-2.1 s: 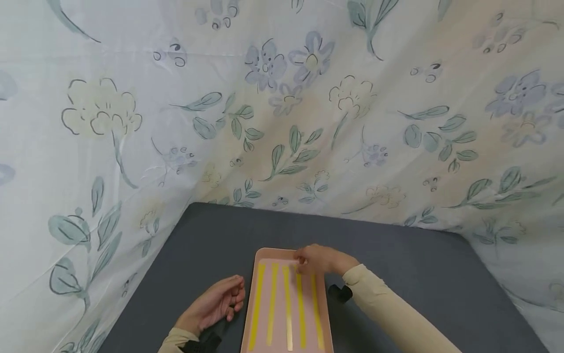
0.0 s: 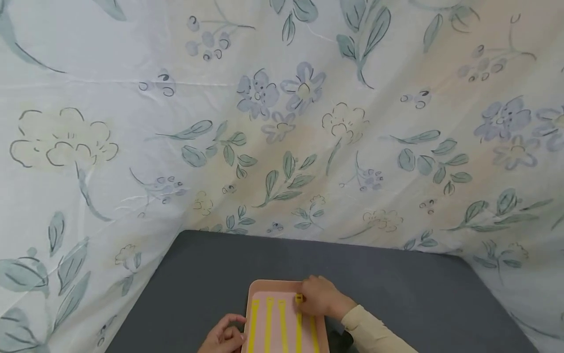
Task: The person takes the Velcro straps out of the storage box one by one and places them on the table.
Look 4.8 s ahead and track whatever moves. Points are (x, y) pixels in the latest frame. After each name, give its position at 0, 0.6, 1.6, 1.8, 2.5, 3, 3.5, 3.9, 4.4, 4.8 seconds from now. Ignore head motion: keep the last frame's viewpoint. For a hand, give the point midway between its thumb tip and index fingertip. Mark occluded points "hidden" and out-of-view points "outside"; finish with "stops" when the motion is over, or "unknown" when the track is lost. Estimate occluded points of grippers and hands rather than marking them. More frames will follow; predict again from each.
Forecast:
yellow Velcro strap: (299, 329) (296, 325) (303, 304) (304, 296) (331, 272) (359, 263) (369, 271) (364, 284) (357, 299) (352, 306)
right hand: (303, 306) (300, 304) (308, 274) (309, 269) (336, 242) (365, 229) (372, 232) (366, 246) (356, 263) (349, 269)

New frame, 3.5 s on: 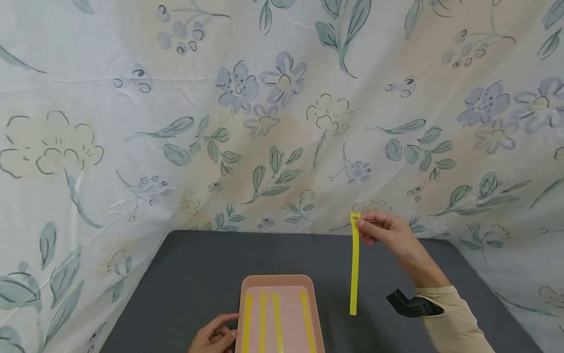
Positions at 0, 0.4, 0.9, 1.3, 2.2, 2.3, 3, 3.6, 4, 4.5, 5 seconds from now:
yellow Velcro strap: (355, 264) (353, 278) (348, 295) (342, 299) (337, 301) (337, 302) (335, 306) (335, 309) (334, 312) stops
right hand: (359, 225) (353, 239) (344, 256) (338, 263) (333, 273) (333, 273) (333, 278) (332, 281) (332, 283) (333, 282) (333, 277)

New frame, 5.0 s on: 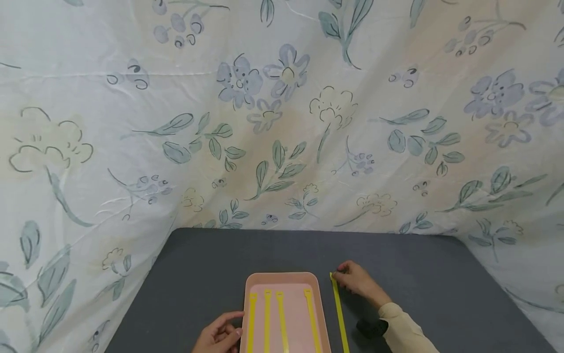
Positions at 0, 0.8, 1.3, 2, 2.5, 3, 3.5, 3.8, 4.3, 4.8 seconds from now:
yellow Velcro strap: (340, 314) (338, 287) stops
right hand: (338, 275) (325, 245) (301, 244) (285, 269) (282, 284) (280, 291) (279, 295) (281, 300) (282, 301) (285, 307)

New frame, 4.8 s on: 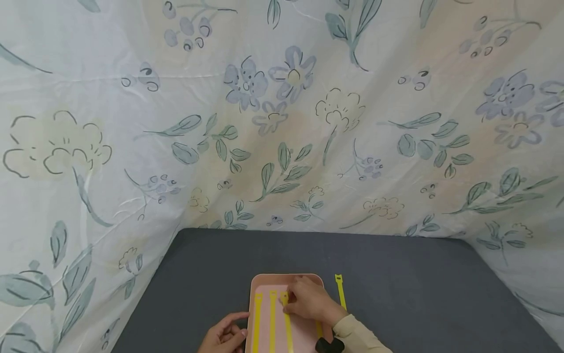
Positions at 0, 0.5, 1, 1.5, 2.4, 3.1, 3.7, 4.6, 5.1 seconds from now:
yellow Velcro strap: (288, 326) (287, 322) (289, 311) (294, 305) (300, 276) (310, 266) (323, 257) (363, 254) (374, 262)
right hand: (287, 310) (284, 304) (286, 289) (292, 278) (305, 253) (316, 241) (329, 234) (369, 230) (379, 237)

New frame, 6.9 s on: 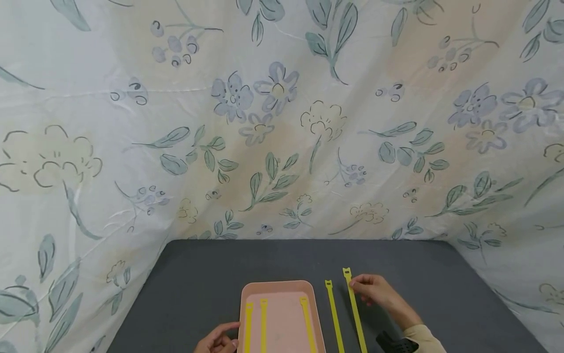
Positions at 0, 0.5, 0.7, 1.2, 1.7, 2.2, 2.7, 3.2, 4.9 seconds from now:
yellow Velcro strap: (356, 312) (353, 313) (353, 313) (353, 314) (354, 312) (355, 312) (356, 315) (356, 315) (343, 309)
right hand: (352, 286) (348, 288) (348, 289) (349, 292) (350, 291) (349, 291) (350, 292) (350, 291) (316, 253)

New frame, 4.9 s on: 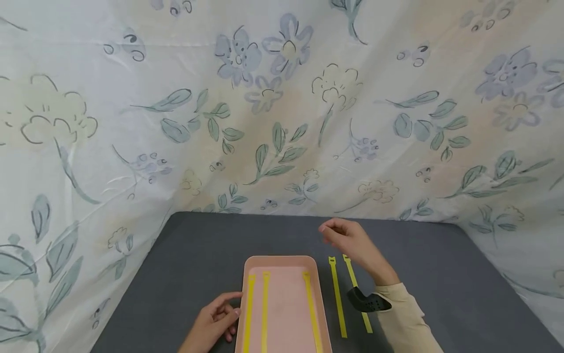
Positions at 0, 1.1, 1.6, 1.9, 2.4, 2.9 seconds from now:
yellow Velcro strap: (265, 314) (265, 314) (265, 314) (265, 314) (262, 296) (262, 300)
right hand: (322, 233) (278, 267) (266, 278) (268, 291) (266, 291) (272, 298)

